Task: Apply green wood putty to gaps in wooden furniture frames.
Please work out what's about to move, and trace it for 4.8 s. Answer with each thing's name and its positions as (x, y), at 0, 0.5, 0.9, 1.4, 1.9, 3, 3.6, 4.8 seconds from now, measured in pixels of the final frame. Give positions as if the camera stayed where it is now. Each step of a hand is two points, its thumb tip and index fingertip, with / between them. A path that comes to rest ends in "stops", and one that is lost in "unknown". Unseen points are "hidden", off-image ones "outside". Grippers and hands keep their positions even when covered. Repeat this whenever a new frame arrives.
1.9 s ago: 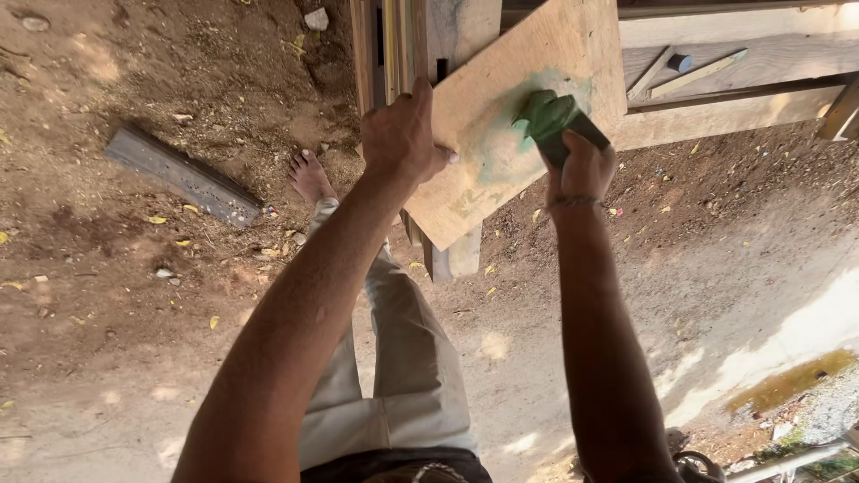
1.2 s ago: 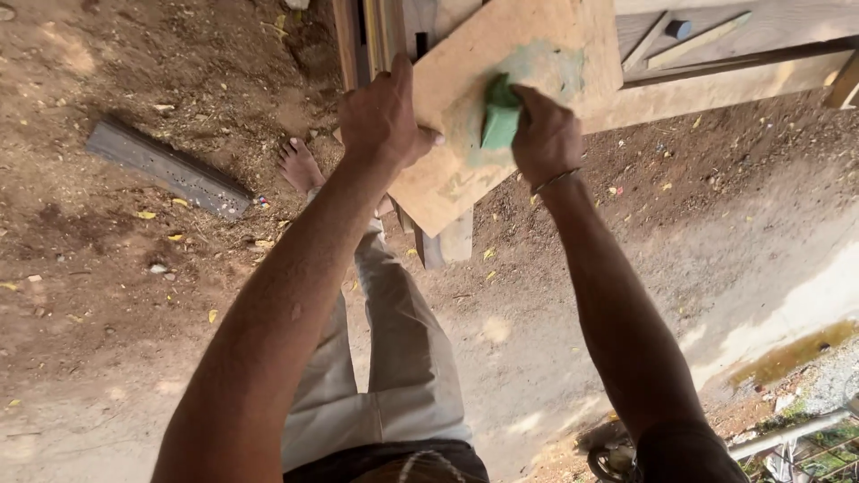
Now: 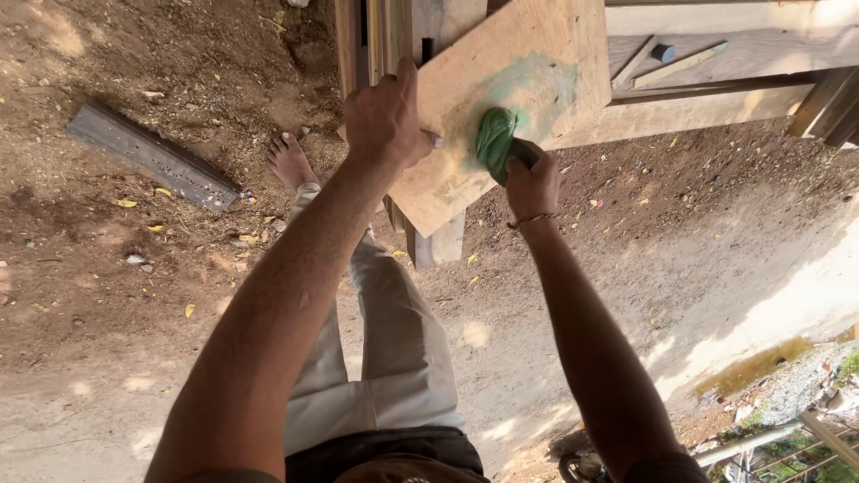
flat dark putty scraper: (515, 154) (532, 109) (523, 110) (503, 164) (488, 142) (535, 129) (529, 146) (533, 129)
right hand: (516, 159)/(511, 148) (541, 115)/(541, 100) (531, 112)/(524, 100) (506, 162)/(489, 154) (504, 149)/(482, 139) (524, 134)/(510, 125) (538, 136)/(523, 133) (538, 128)/(527, 120)

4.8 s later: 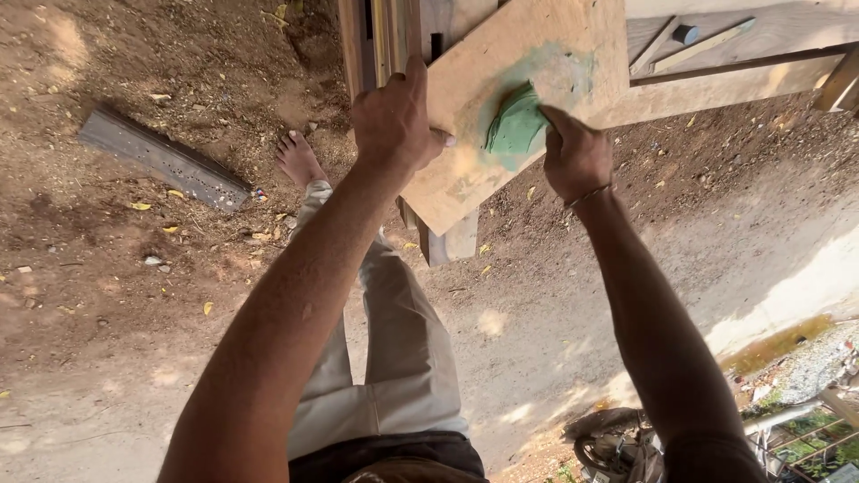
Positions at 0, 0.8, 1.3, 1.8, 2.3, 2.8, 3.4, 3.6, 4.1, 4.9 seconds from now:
flat dark putty scraper: (548, 118) (518, 133) (540, 109) (530, 117) (544, 137) (546, 157) (499, 174) (291, 17) outside outside
left hand: (450, 141)/(408, 68) (446, 141)/(409, 64) (452, 151)/(407, 63) (452, 136)/(414, 48) (448, 144)/(405, 57) (448, 143)/(406, 58) (408, 116)/(337, 30) outside outside outside
right hand: (553, 117)/(541, 109) (526, 143)/(530, 122) (547, 109)/(539, 95) (553, 113)/(547, 107) (542, 133)/(527, 117) (549, 163)/(549, 145) (519, 177)/(511, 158) (318, 25)/outside outside outside

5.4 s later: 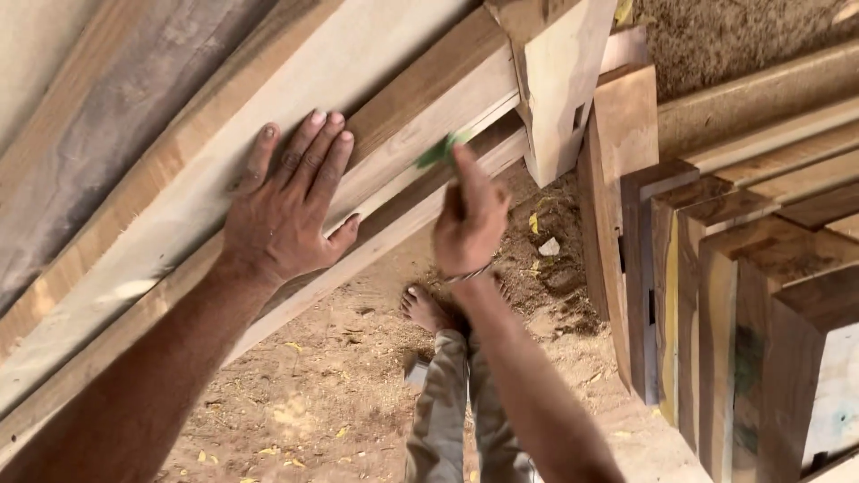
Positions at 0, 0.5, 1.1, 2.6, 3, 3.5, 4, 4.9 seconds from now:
flat dark putty scraper: (456, 168) (489, 132) (486, 169) (500, 128) (522, 124) (487, 146) (504, 131) (461, 147)
right hand: (457, 169)/(451, 144) (474, 150)/(469, 131) (485, 166)/(479, 148) (495, 134)/(489, 118) (514, 131)/(521, 105) (480, 145)/(477, 128) (505, 129)/(506, 108) (449, 154)/(452, 138)

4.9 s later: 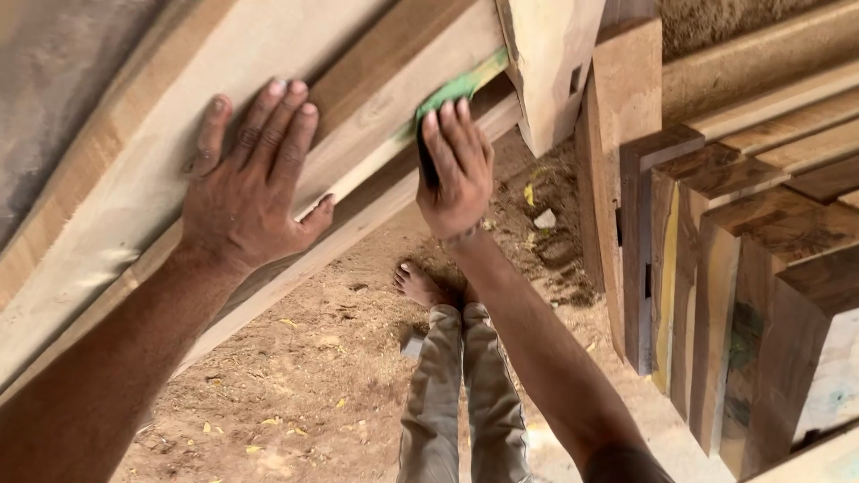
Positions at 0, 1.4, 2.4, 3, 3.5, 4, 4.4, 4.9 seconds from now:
flat dark putty scraper: (440, 127) (514, 218) (501, 163) (471, 196) (456, 198) (437, 203) (433, 194) (417, 220)
left hand: (330, 199)/(298, 98) (322, 192)/(295, 97) (332, 208)/(311, 124) (328, 199)/(329, 138) unknown
right hand: (428, 135)/(430, 118) (527, 227)/(513, 195) (500, 171)/(502, 152) (471, 199)/(468, 185) (444, 202)/(443, 189) (438, 200)/(437, 184) (430, 215)/(422, 203) (411, 223)/(406, 212)

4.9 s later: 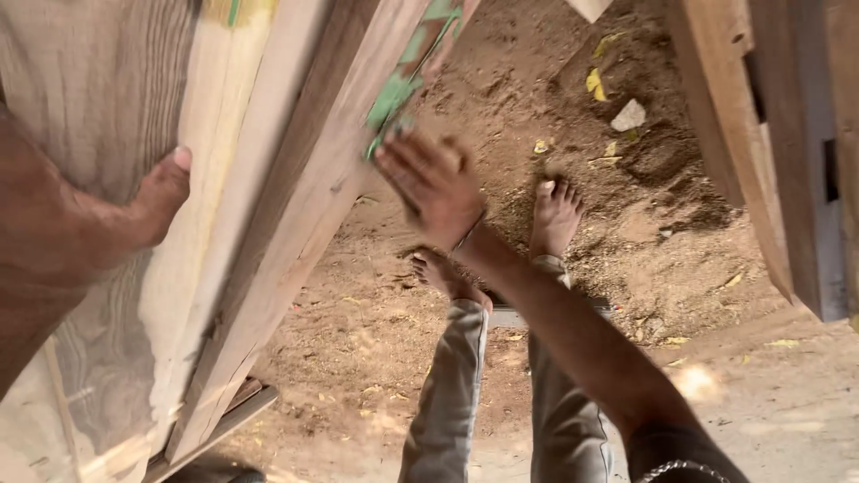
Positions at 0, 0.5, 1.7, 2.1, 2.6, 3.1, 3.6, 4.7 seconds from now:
flat dark putty scraper: (396, 154) (396, 142) (498, 54) (526, 16) (507, 6) (489, 6) (523, 1) (494, 181)
left hand: (44, 151)/(126, 203) (172, 165)/(52, 83) (175, 155)/outside (171, 152)/outside (166, 155)/outside (167, 160)/outside (167, 153)/outside (140, 162)/outside
right hand: (392, 161)/(371, 146) (403, 139)/(399, 109) (488, 58)/(499, 24) (513, 24)/outside (507, 21)/outside (491, 9)/outside (518, 3)/outside (525, 195)/(495, 161)

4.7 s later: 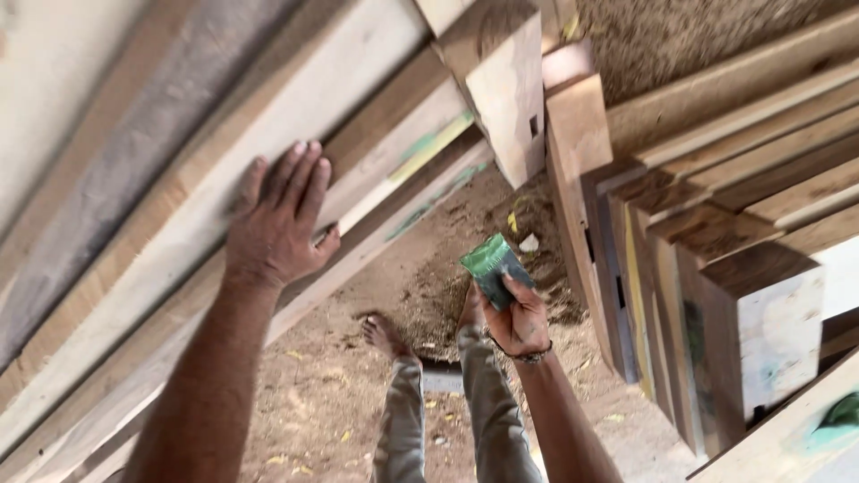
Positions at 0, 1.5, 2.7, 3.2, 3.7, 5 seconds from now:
flat dark putty scraper: (497, 270) (179, 477) outside outside (224, 425) (225, 395)
left hand: (340, 236)/(319, 156) outside outside outside (36, 389)/(37, 387) outside
right hand: (509, 276)/(496, 262) (183, 482)/(172, 461) outside outside (221, 411)/(216, 432) (224, 399)/(222, 388)

